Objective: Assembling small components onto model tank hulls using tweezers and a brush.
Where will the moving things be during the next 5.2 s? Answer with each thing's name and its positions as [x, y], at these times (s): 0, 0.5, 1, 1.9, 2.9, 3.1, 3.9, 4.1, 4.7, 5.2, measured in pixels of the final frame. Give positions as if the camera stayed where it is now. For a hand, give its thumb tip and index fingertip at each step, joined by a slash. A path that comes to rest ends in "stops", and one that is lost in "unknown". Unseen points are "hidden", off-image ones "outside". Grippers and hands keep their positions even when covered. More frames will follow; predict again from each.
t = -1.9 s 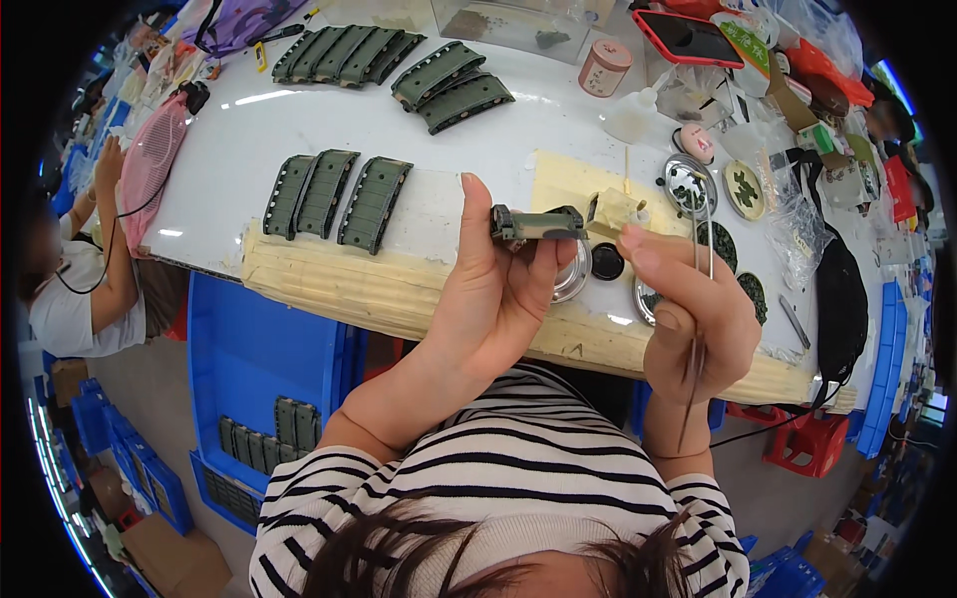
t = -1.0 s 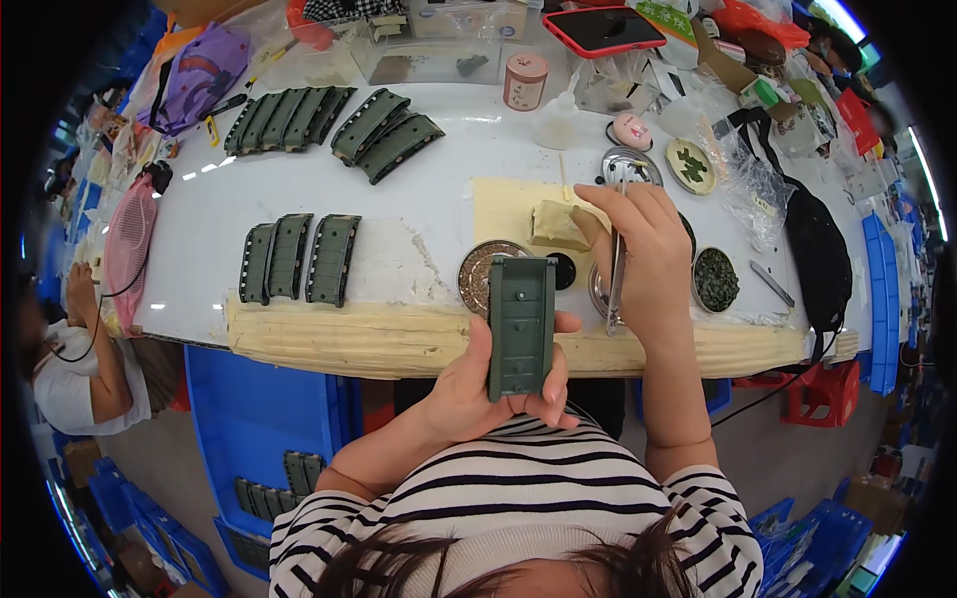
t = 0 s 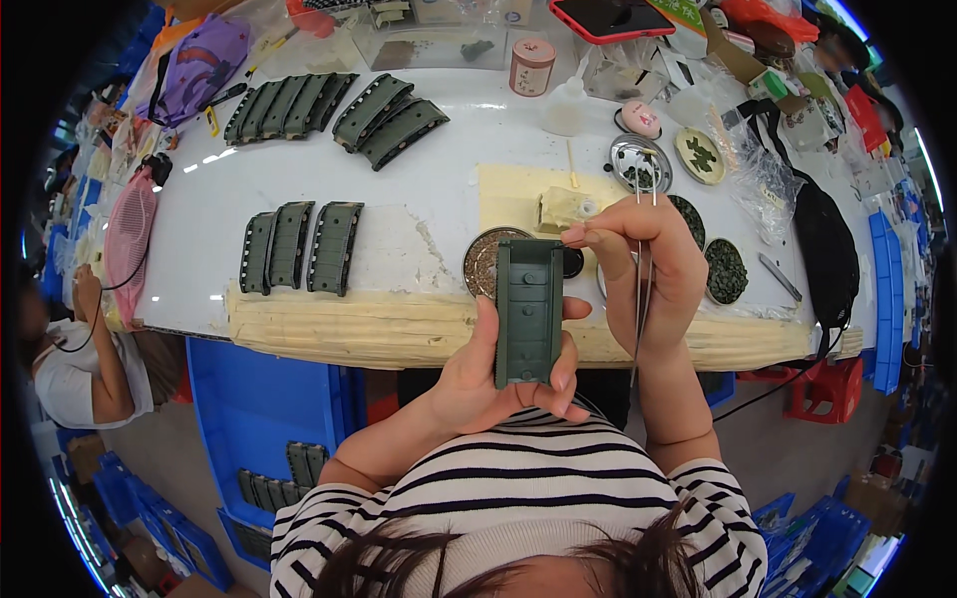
green model tank hull: [518, 316] [505, 320] [483, 299] [508, 304] [517, 289] [507, 284] [524, 298] [526, 302] [525, 300] [535, 307]
metal tweezers: [643, 277] [629, 258] [694, 275] [668, 242] [629, 353] [625, 350] [595, 342] [591, 347] [589, 363] [637, 349]
thin glue applicator brush: [562, 245] [593, 203] stops
right hand: [577, 233]/[597, 232] [600, 192]/[615, 191] [685, 201]/[688, 178] [663, 222]/[674, 218] [561, 306]/[548, 275] [550, 306]/[540, 278] [579, 275]/[578, 248] [578, 280]/[574, 252] [584, 296]/[570, 258] [581, 286]/[582, 262]

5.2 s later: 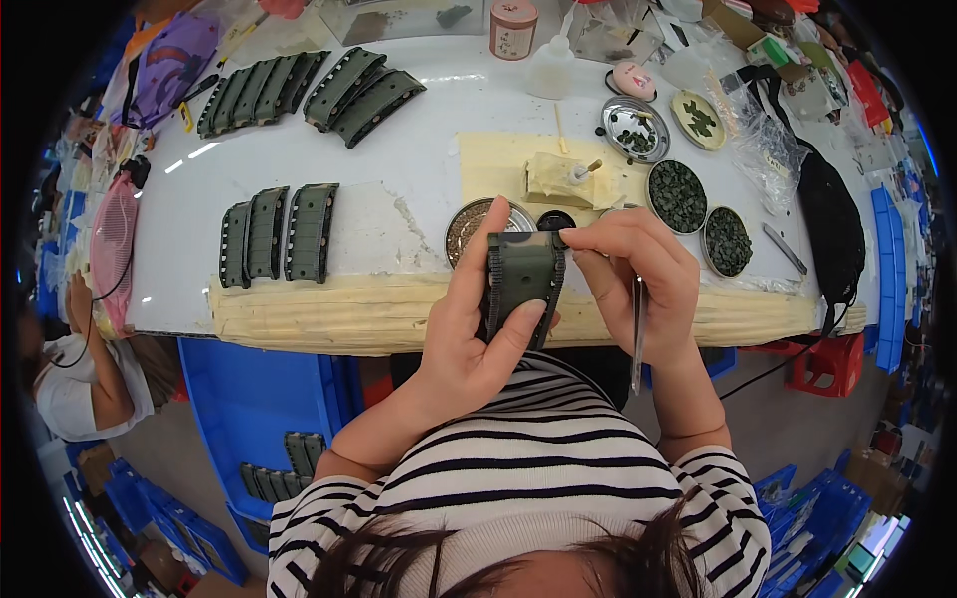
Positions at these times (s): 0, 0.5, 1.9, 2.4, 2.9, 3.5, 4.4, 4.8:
green model tank hull: [523, 284] [506, 287] [503, 281] [494, 267] [494, 269] [513, 283] stops
metal tweezers: [637, 329] [731, 265] [774, 281] [639, 311] [560, 388] [567, 337] [631, 346] [634, 220]
left hand: [533, 303]/[494, 204] [518, 303]/[493, 213] [514, 295]/[475, 205] [512, 276]/[536, 263] [504, 272]/[516, 289] [523, 303]/[479, 201] [513, 294]/[485, 197] [516, 297]/[520, 222]
right hand: [574, 259]/[574, 234] [693, 215]/[701, 199] [743, 242]/[745, 227] [537, 282]/[536, 260] [555, 310]/[534, 281] [540, 255]/[539, 230] [572, 257]/[578, 218] [599, 177]/[603, 158]

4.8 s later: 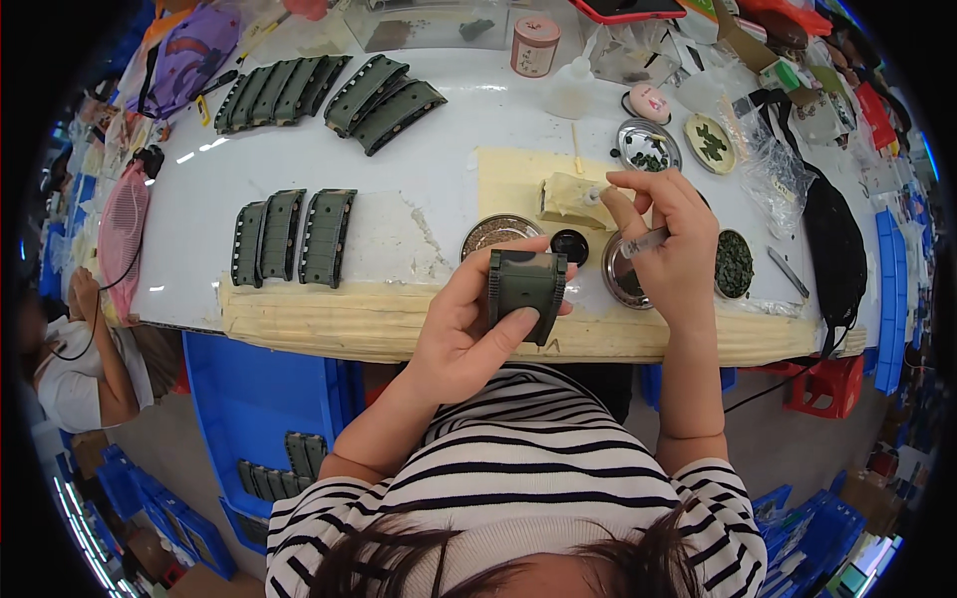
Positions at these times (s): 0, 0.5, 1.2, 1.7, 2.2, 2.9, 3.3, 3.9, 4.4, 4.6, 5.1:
green model tank hull: [526, 293] [509, 312] [520, 326] [522, 312] [508, 292] [515, 300] [521, 288] [510, 299] [509, 300] [497, 305] [366, 241]
metal tweezers: [644, 242] [673, 264] [696, 302] [703, 272] [704, 313] [685, 295] [612, 233] [625, 369] [658, 358] [680, 377] [683, 339]
thin glue applicator brush: [607, 190] [620, 191] [582, 250] [622, 203] [603, 247] [582, 247] [587, 219] [592, 185] stops
left hand: [529, 313]/[537, 240] [478, 258]/[540, 241] [494, 265]/[557, 260] [491, 261]/[550, 240] [531, 307]/[529, 242] [536, 311]/[538, 257] [477, 277]/[524, 249] [443, 258]/[525, 259] [434, 258]/[525, 257] [465, 315]/[511, 264] [392, 243]/[349, 203]
right hand: [613, 199]/[618, 180] [639, 193]/[647, 188] [617, 236]/[609, 226] [643, 199]/[643, 199] [635, 232]/[631, 220] [614, 228]/[605, 224] [605, 186]/[612, 181] [560, 299]/[556, 258] [585, 302]/[598, 247] [693, 382]/[616, 276] [767, 385]/[620, 296]

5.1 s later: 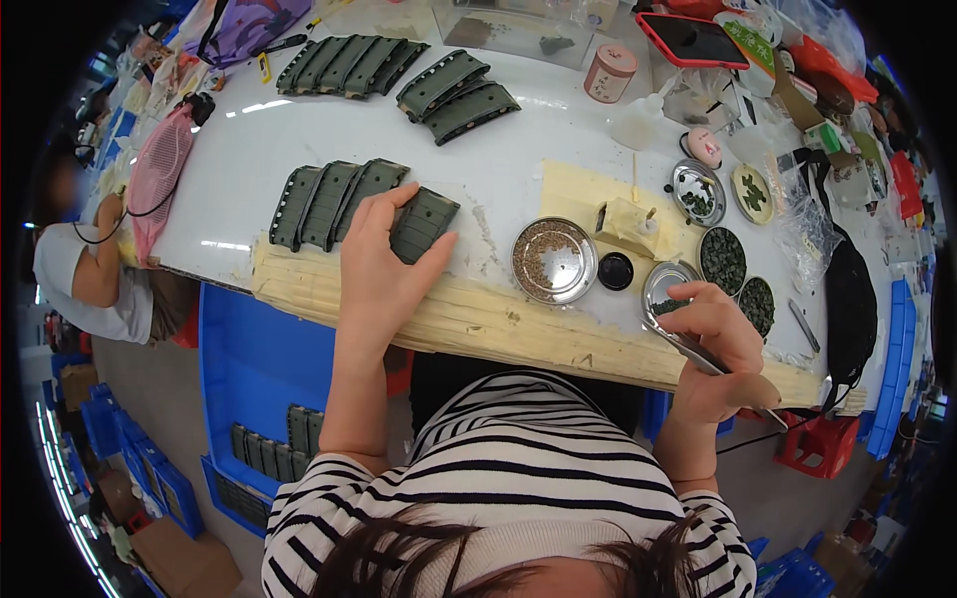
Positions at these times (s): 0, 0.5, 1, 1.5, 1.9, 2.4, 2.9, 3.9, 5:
green model tank hull: [422, 226] [387, 214] stops
green model tank hull: [440, 82] [440, 82] [546, 334] [547, 320] [556, 348] [564, 348] [583, 355] [571, 351] [535, 356]
metal tweezers: [715, 366] [699, 377] [631, 360] [689, 348] [735, 314] [726, 308] [703, 347] [722, 329] [710, 329]
left hand: [446, 233]/[411, 185] [441, 95]/[417, 56] [509, 353]/[556, 290] [519, 271]/[563, 270] [579, 335]/[593, 300] [586, 329]/[604, 309] [597, 298]/[604, 336] [586, 306]/[606, 291] [566, 345]/[590, 338]
right hand: [785, 415]/[661, 320] [731, 403]/[653, 335] [559, 376]/[607, 356] [655, 362]/[673, 316] [701, 295]/[695, 289] [691, 290]/[687, 290] [642, 337]/[630, 327] [670, 311]/[649, 307] [661, 324]/[624, 329]

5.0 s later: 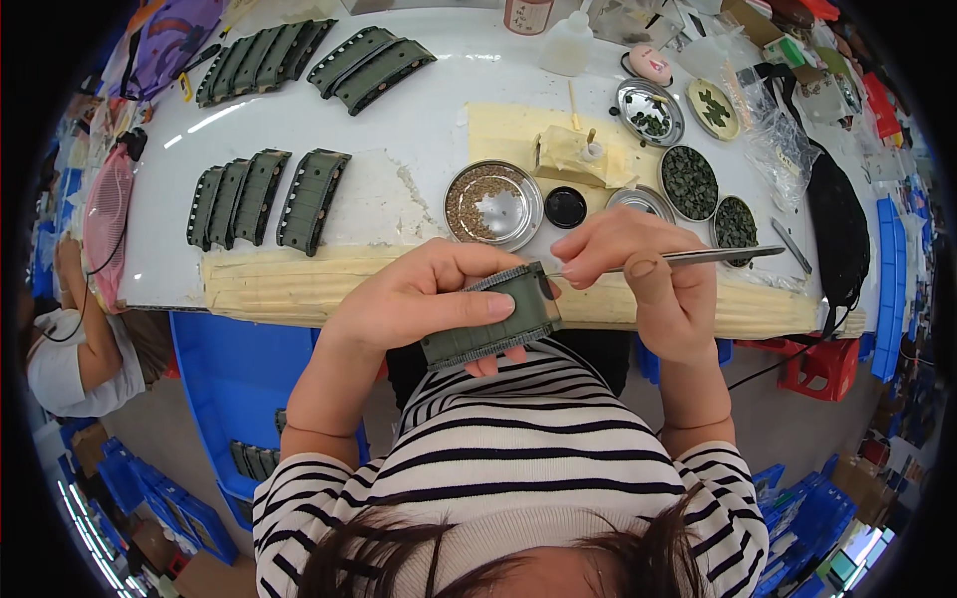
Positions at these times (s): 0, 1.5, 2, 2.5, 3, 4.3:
metal tweezers: [680, 259] [662, 253] [658, 249] [657, 252] [659, 280] [655, 314]
left hand: [514, 300]/[547, 287] [508, 322]/[540, 314] [507, 327]/[538, 316] [509, 321]/[541, 311] [502, 323]/[538, 315] [502, 330]/[528, 308]
right hand: [619, 260]/[577, 272] [591, 270]/[564, 292] [584, 273]/[563, 290] [582, 279]/[562, 292] [583, 306]/[565, 303] [589, 352]/[566, 301]

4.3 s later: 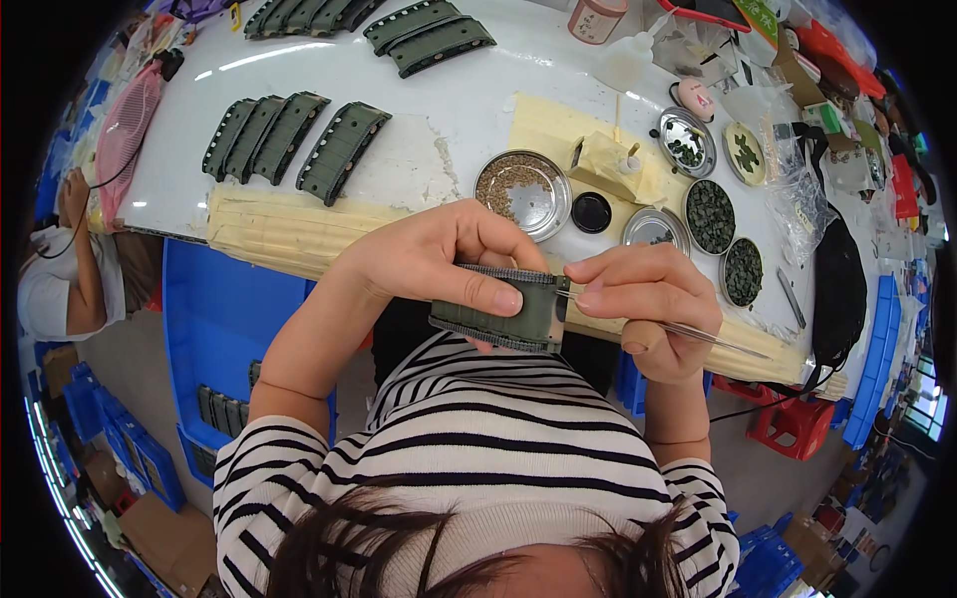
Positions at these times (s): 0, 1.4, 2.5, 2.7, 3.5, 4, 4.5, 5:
green model tank hull: [499, 308] [490, 326] [501, 322] [500, 323] [446, 267] [498, 273] [535, 294] [536, 296]
metal tweezers: [668, 326] [661, 339] [664, 343] [663, 343] [607, 213] [636, 287] [662, 274] [660, 268]
left hand: [515, 314]/[541, 299] [498, 343]/[526, 327] [510, 333]/[546, 315] [506, 334]/[543, 317] [447, 273]/[473, 209] [487, 218]/[511, 261] [516, 211]/[519, 270] [521, 210]/[516, 270]
right hand: [598, 351]/[585, 297] [620, 391]/[576, 341] [611, 377]/[580, 335] [610, 376]/[581, 336] [555, 207]/[552, 201] [551, 289]/[541, 244] [600, 261]/[571, 246] [598, 258]/[569, 249]

